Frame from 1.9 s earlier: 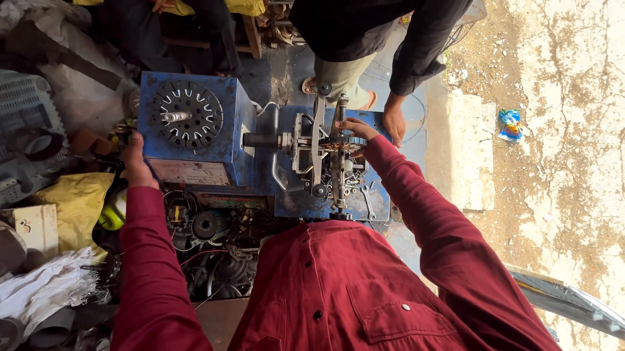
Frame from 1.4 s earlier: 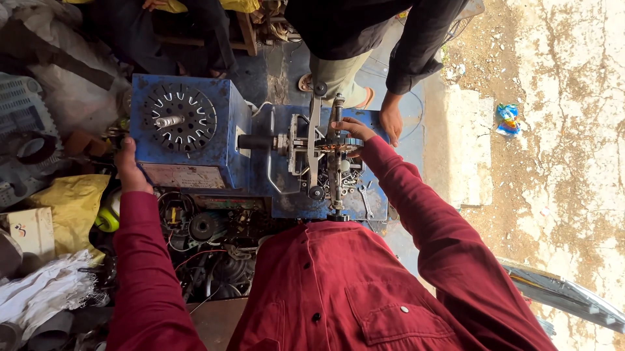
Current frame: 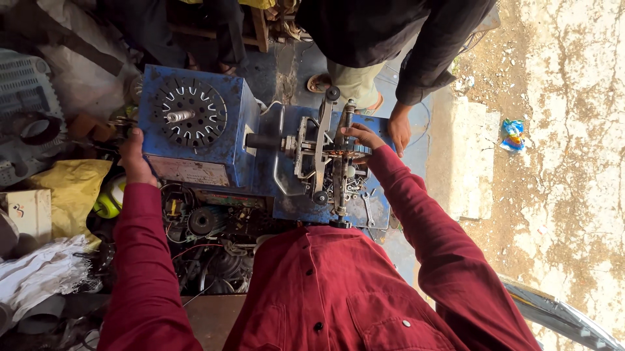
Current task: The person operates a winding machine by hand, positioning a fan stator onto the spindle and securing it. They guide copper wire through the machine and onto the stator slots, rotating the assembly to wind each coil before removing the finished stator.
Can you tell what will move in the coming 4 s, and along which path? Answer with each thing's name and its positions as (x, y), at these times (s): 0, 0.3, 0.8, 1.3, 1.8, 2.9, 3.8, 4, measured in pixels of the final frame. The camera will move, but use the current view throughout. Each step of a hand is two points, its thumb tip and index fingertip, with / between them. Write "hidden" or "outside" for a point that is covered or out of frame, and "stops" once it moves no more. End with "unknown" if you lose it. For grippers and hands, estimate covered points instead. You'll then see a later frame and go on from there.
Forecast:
left hand: (136, 132)/(143, 125) (136, 130)/(143, 124) (136, 131)/(145, 130) (135, 129)/(145, 125) (146, 132)/(150, 129) (155, 124)/(165, 121) stops

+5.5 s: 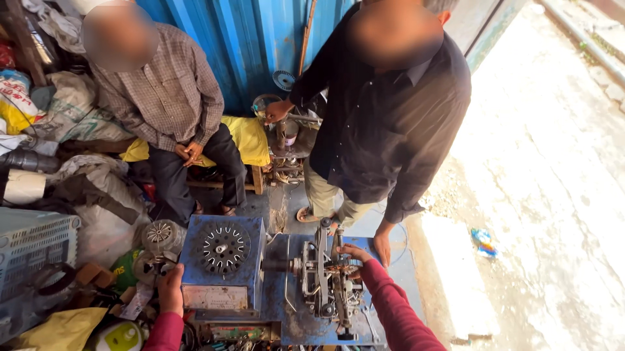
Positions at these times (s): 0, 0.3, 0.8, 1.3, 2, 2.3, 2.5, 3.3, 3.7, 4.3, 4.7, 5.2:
left hand: (180, 260)/(185, 258) (179, 259)/(182, 257) (176, 265)/(180, 263) (172, 270)/(176, 268) (172, 271)/(177, 269) (172, 270)/(176, 267) (171, 270)/(174, 266) (174, 272)/(178, 268) (173, 271)/(179, 275) (173, 269)/(179, 284) (173, 269)/(178, 284) (173, 272)/(180, 274)

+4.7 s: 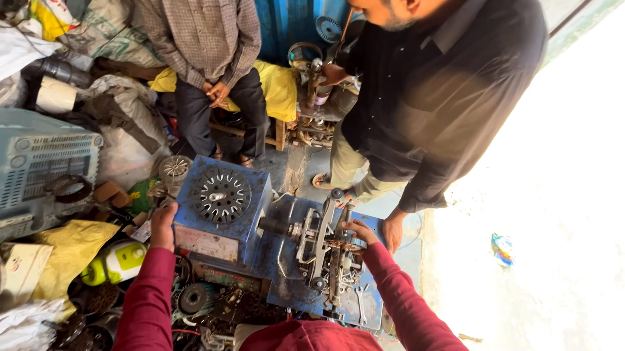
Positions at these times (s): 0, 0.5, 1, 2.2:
left hand: (175, 197)/(178, 212) (174, 200)/(181, 203) (173, 197)/(181, 199) (408, 252)/(408, 243)
right hand: (346, 224)/(350, 221) (347, 223)/(351, 219) (348, 219)/(351, 216) (364, 244)/(372, 234)

